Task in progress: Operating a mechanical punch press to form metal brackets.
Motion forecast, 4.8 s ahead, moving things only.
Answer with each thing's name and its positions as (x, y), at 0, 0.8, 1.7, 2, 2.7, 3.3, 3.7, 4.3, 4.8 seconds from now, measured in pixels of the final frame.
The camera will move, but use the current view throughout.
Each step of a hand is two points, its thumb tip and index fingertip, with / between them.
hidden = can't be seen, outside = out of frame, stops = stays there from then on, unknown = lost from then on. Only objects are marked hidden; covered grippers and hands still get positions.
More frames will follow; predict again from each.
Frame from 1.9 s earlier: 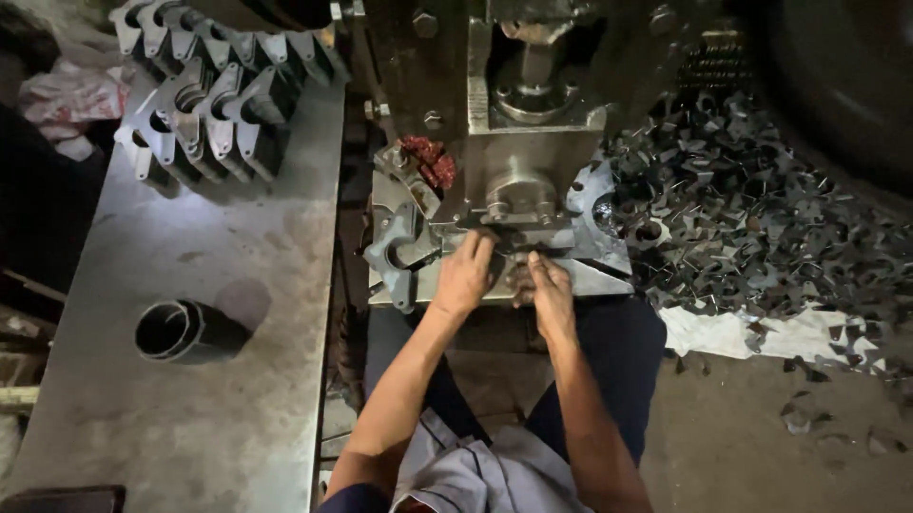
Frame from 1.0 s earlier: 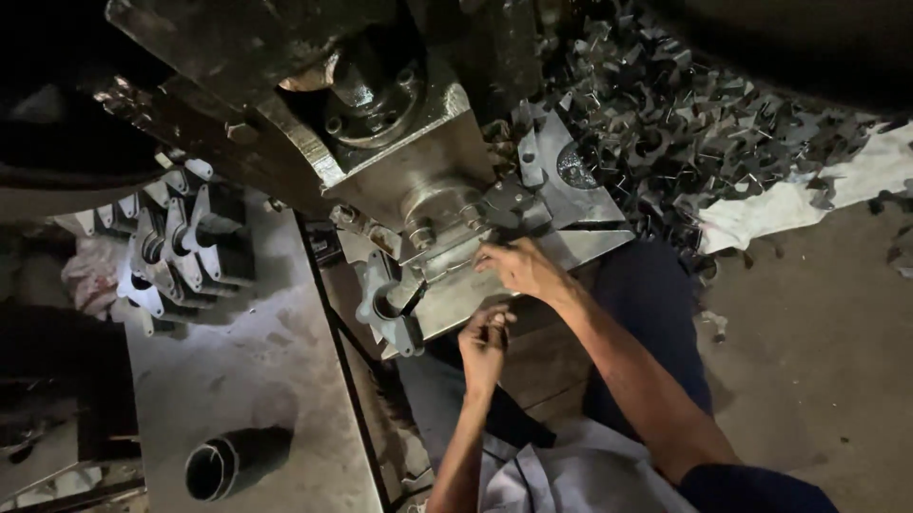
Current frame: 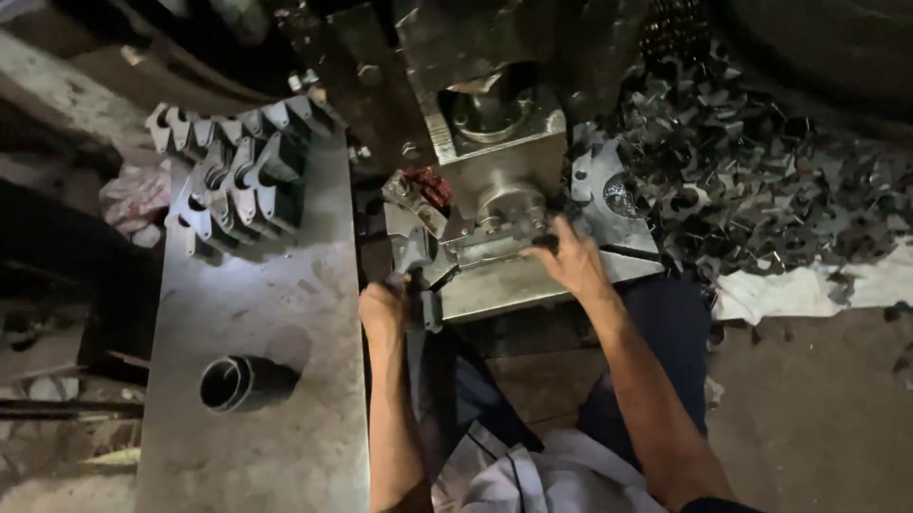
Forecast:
grey forked metal bracket: (525, 242) (740, 117) hidden hidden hidden hidden hidden hidden hidden
grey forked metal bracket: (409, 261) (403, 271) (470, 285) (471, 260) (473, 253) (494, 250) (505, 264) (546, 251) (507, 246)
left hand: (408, 277)/(389, 292) (395, 282)/(377, 291) (461, 287)/(453, 296) (472, 272)/(472, 280) (488, 308)/(484, 302) (479, 264)/(475, 249) (495, 280)/(498, 269) (493, 307)/(496, 298) (389, 294)/(365, 311)
right hand: (527, 251)/(554, 225) (638, 224)/(627, 225) (492, 314)/(484, 332) (492, 276)/(490, 293) (494, 267)/(491, 286) (539, 250)/(514, 251) (513, 287)/(506, 285) (537, 271)/(520, 264) (530, 250)/(540, 232)

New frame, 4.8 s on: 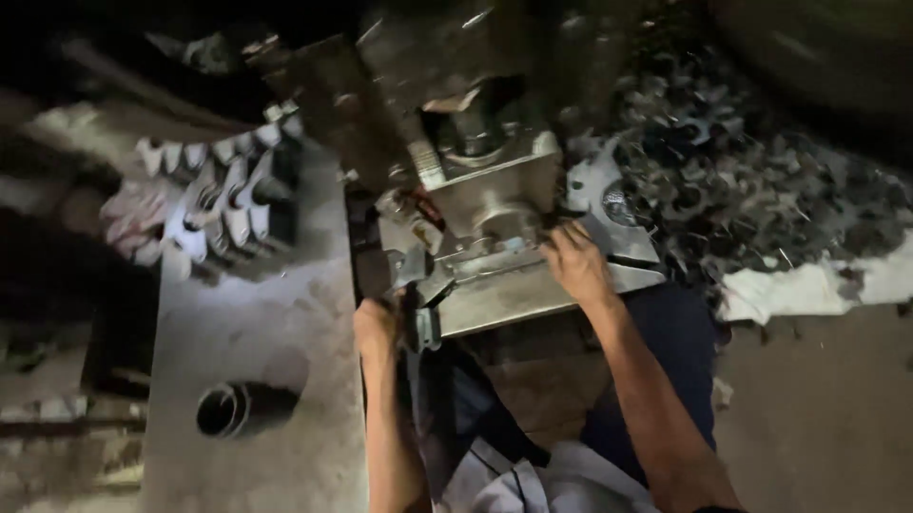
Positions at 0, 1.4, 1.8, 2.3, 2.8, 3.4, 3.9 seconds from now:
grey forked metal bracket: (408, 274) (479, 268) (477, 262) (508, 257) (513, 265) (551, 263) (541, 258)
grey forked metal bracket: hidden (402, 294) (402, 294) (402, 294) (402, 294) (402, 294) (412, 277)
left hand: (401, 292)/(377, 309) (483, 310)/(486, 327) (492, 323)/(490, 321) (495, 276)/(488, 252) (505, 287)/(507, 277) (516, 306)/(520, 299) (400, 292)/(374, 288)
right hand: (542, 248)/(552, 230) (501, 283)/(496, 303) (503, 278)/(498, 299) (549, 261)/(529, 272) (521, 302)/(515, 301) (542, 287)/(529, 278) (532, 264)/(557, 231)

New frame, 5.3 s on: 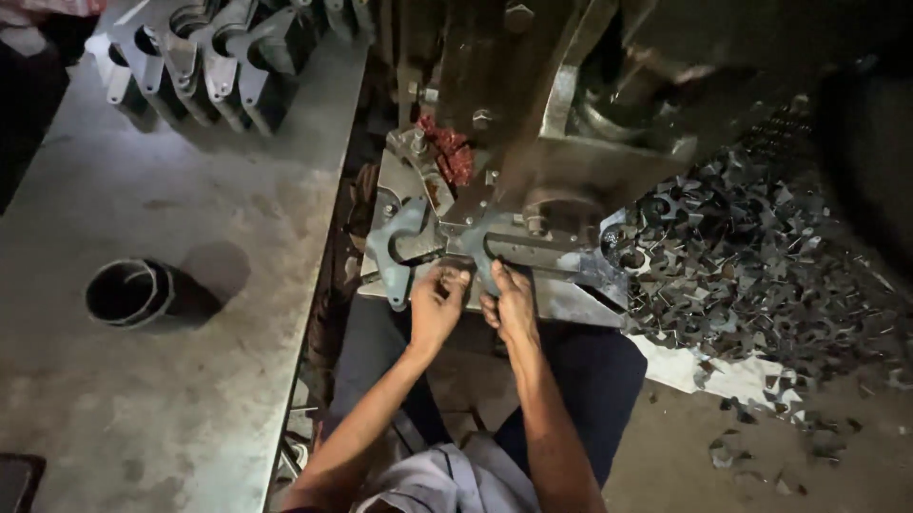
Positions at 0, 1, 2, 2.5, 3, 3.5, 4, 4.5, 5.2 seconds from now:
grey forked metal bracket: (476, 245) (484, 264) (529, 269) (500, 240) hidden hidden hidden hidden hidden
grey forked metal bracket: (382, 245) (382, 245) (405, 231) (395, 216) (450, 258) (468, 249) (468, 246) (498, 259) (511, 274)
left hand: (464, 277)/(460, 283) (485, 269)/(491, 270) (441, 267)/(432, 237) (381, 231)/(363, 235) (453, 256)/(436, 273) (461, 261)/(457, 272) (463, 277)/(459, 277) (482, 270)/(492, 245) (482, 292)/(489, 281)
right hand: (497, 265)/(483, 281) (521, 303)/(513, 298) (533, 285)/(545, 261) (518, 268)/(527, 261) (511, 288)/(483, 293) (489, 274)/(474, 291) (489, 270)/(478, 288) (528, 274)/(504, 276) (513, 290)/(508, 283)

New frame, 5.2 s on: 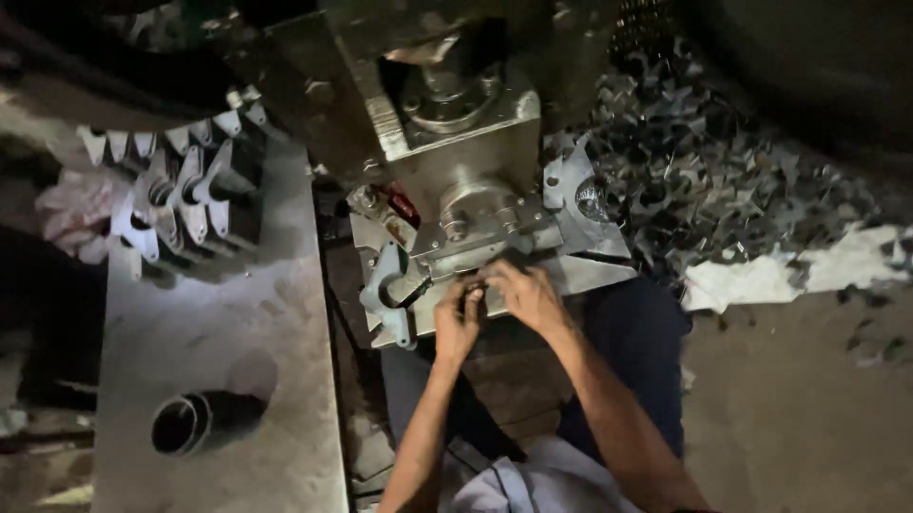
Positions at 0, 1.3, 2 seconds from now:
grey forked metal bracket: (499, 261) (450, 264) hidden
grey forked metal bracket: (375, 295) (374, 272) (367, 280)
left hand: (476, 291)/(478, 279) (367, 293)/(354, 307) (359, 302)/(338, 306)
right hand: (500, 278)/(492, 273) (492, 262)/(489, 259) (488, 312)/(483, 316)

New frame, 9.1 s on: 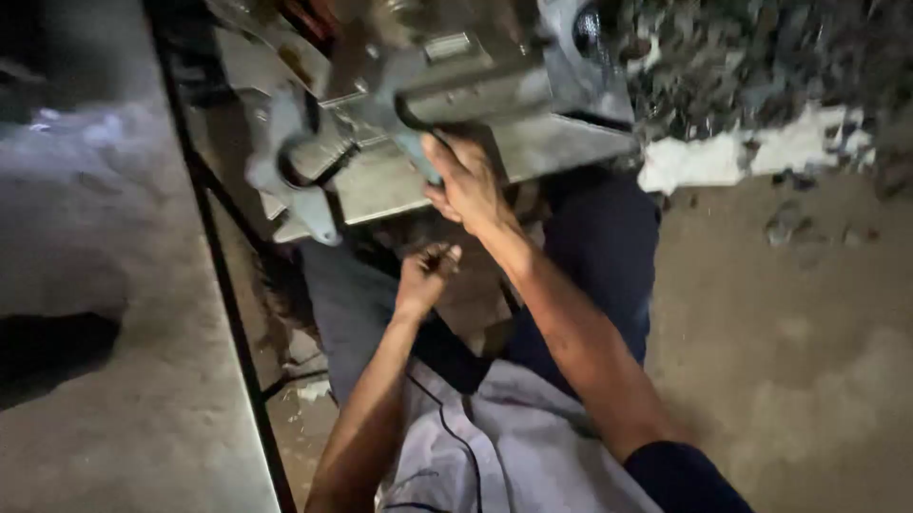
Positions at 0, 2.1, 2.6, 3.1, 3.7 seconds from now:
grey forked metal bracket: (388, 108) hidden hidden hidden (480, 113)
right hand: (430, 139)/(416, 158) (475, 132)/(465, 101) unknown

